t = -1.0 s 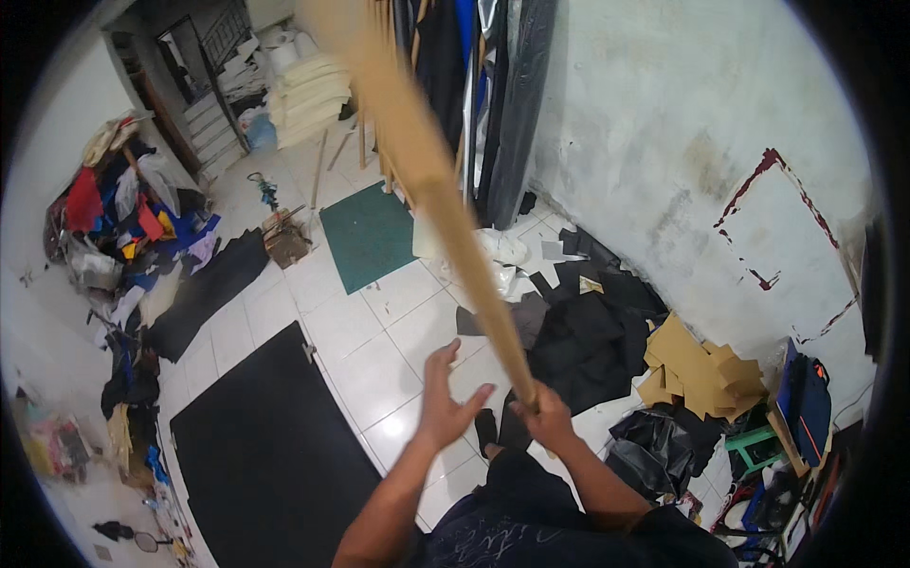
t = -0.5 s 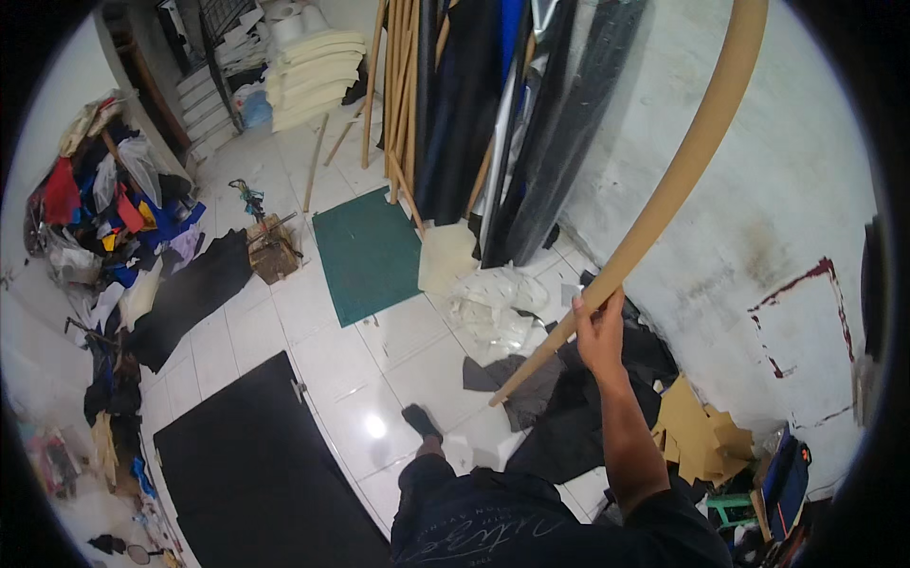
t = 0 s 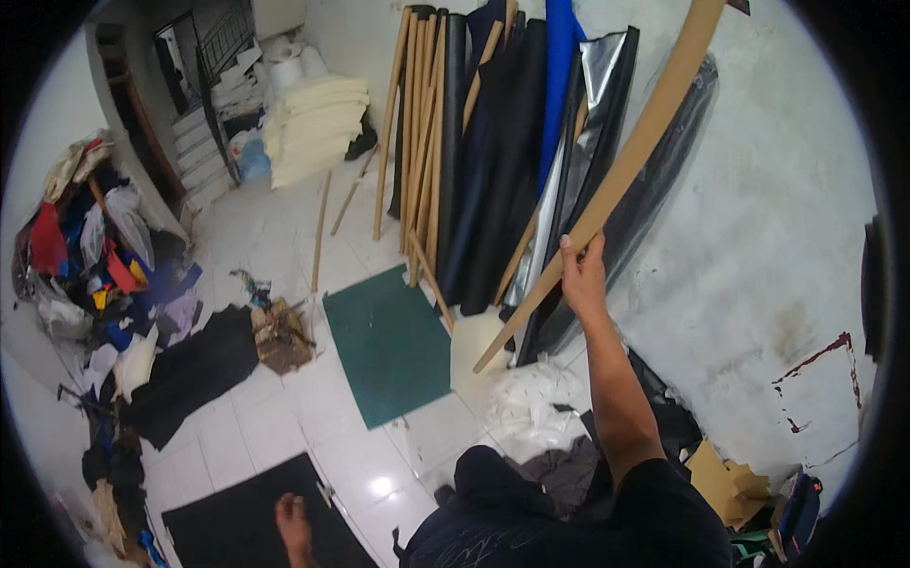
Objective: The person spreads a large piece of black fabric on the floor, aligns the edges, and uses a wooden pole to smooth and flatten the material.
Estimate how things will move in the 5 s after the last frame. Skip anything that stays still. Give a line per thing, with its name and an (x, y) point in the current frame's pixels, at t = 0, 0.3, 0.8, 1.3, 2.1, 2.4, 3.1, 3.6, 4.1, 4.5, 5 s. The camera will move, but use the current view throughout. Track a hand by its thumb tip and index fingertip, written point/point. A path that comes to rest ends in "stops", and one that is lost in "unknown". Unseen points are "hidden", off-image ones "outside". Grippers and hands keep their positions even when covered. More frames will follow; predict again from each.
long brown cardboard tube: (616, 182) (566, 114) (527, 179) hidden hidden hidden hidden hidden hidden hidden hidden
left hand: (293, 504)/(290, 502) (295, 454)/(289, 454) (329, 474)/(328, 488) (376, 465)/(381, 478) (503, 551)/(510, 545) (485, 559)/(493, 553) (535, 555)/(536, 551) outside outside unknown
right hand: (563, 238)/(585, 223) (517, 165)/(536, 160) (502, 219)/(508, 210) (391, 328)/(394, 329) (349, 442)/(355, 436) (328, 423)/(322, 418) outside outside unknown

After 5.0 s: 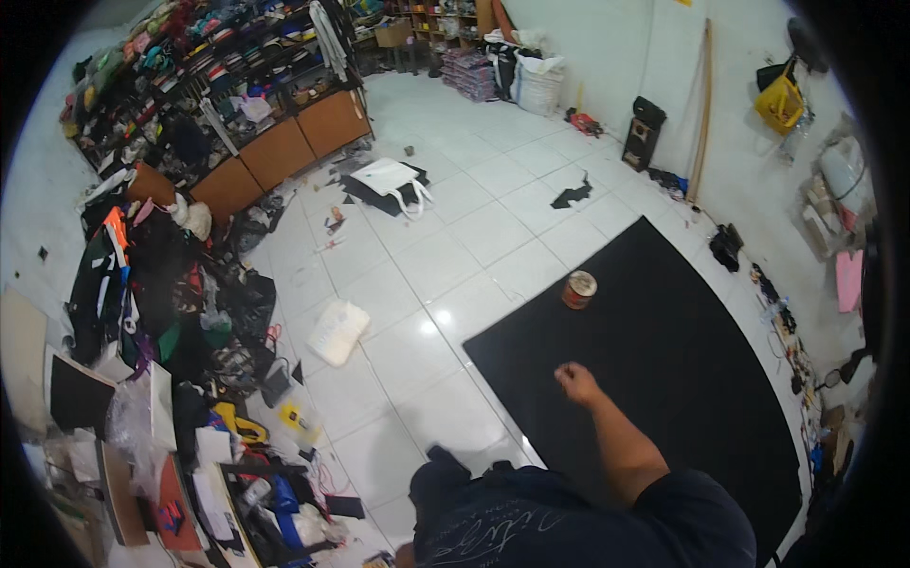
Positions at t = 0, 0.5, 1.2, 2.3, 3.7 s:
left hand: (407, 532)/(410, 538) (295, 368)/(296, 373) (402, 235)/(398, 243) (539, 147)/(533, 150) (690, 192)/(689, 197)
right hand: (555, 376)/(559, 375) (502, 395)/(511, 407) (515, 206)/(521, 217) (660, 203)/(657, 212) (685, 184)/(680, 191)

